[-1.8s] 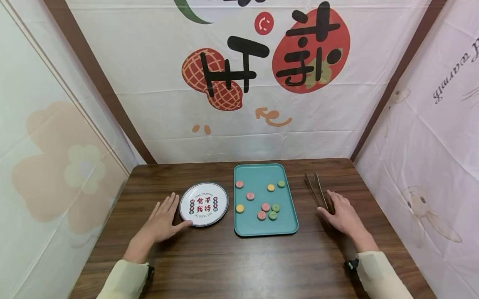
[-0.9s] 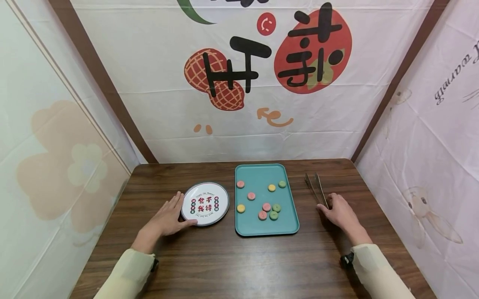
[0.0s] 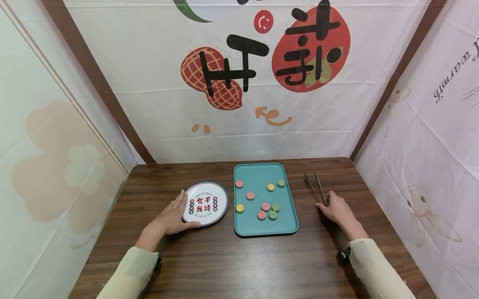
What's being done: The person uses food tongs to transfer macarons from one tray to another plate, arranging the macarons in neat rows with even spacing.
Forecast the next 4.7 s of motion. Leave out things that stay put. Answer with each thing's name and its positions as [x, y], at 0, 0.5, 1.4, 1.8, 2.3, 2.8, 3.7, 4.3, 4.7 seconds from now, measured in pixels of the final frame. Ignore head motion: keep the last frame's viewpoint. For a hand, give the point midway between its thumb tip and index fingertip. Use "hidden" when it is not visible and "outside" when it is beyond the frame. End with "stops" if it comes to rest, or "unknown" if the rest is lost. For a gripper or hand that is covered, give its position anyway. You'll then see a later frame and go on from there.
metal food tongs: [317, 189] [316, 188] [318, 188] [317, 186] [314, 182] [301, 182] [282, 186] [270, 188] [264, 187]
right hand: [312, 203] [313, 203] [313, 197] [315, 192] [310, 189] [299, 188] [282, 193] [269, 194] [263, 192]

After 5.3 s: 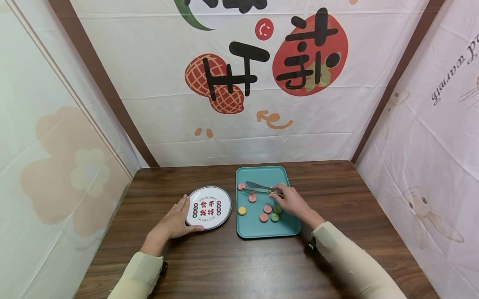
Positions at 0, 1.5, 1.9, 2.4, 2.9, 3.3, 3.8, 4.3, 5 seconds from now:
metal food tongs: [262, 189] [258, 189] [258, 189] [257, 188] [252, 189] [248, 191] [240, 192] [234, 195] [225, 196]
pink macaron: [242, 187] [241, 187] [241, 187] [239, 186] [234, 188] [229, 189] [222, 191] [215, 195] [208, 197]
right hand: [260, 193] [256, 191] [256, 191] [255, 191] [251, 191] [246, 192] [239, 194] [233, 198] [225, 196]

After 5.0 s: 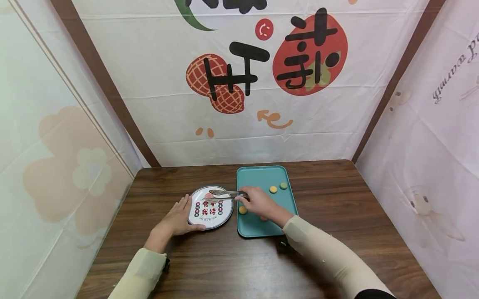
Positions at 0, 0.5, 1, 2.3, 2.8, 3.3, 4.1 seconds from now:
metal food tongs: [226, 195] [223, 195] [219, 196] [217, 197] [221, 196] [229, 191] [243, 192]
right hand: [226, 196] [222, 195] [219, 195] [216, 197] [219, 196] [228, 194] [242, 196]

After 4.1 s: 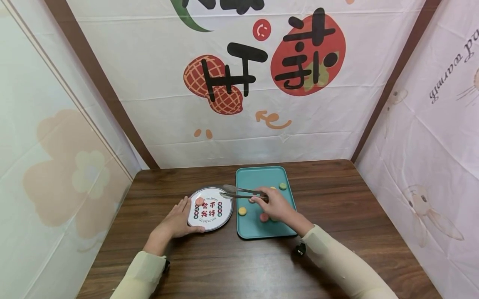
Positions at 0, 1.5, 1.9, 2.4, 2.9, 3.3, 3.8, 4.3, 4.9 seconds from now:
metal food tongs: [242, 193] [262, 202] [262, 207] stops
right hand: [241, 196] [262, 204] [263, 208] [263, 212] [263, 212] [262, 212] [262, 212] [262, 211] [261, 208]

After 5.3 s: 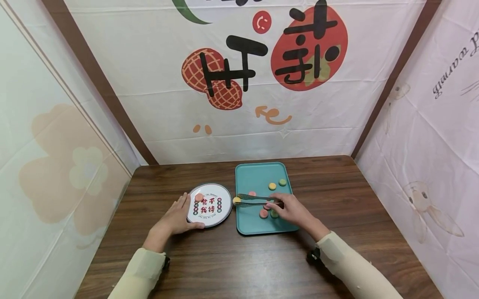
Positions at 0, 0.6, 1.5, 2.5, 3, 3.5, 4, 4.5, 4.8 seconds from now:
metal food tongs: [255, 200] [250, 197] [241, 193] [232, 192] [229, 193] stops
yellow macaron: [237, 200] [231, 196] [222, 193] [214, 193] [212, 194] stops
right hand: [257, 203] [250, 200] [240, 196] [231, 193] [227, 193] [225, 195] stops

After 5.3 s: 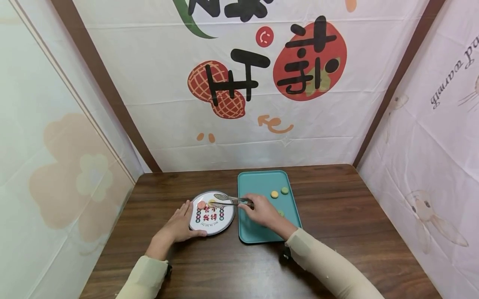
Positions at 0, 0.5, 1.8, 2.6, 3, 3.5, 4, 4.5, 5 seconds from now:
metal food tongs: [231, 201] [236, 201] [257, 196] [265, 199] [268, 201] stops
right hand: [230, 204] [236, 204] [257, 200] [265, 202] [267, 205] stops

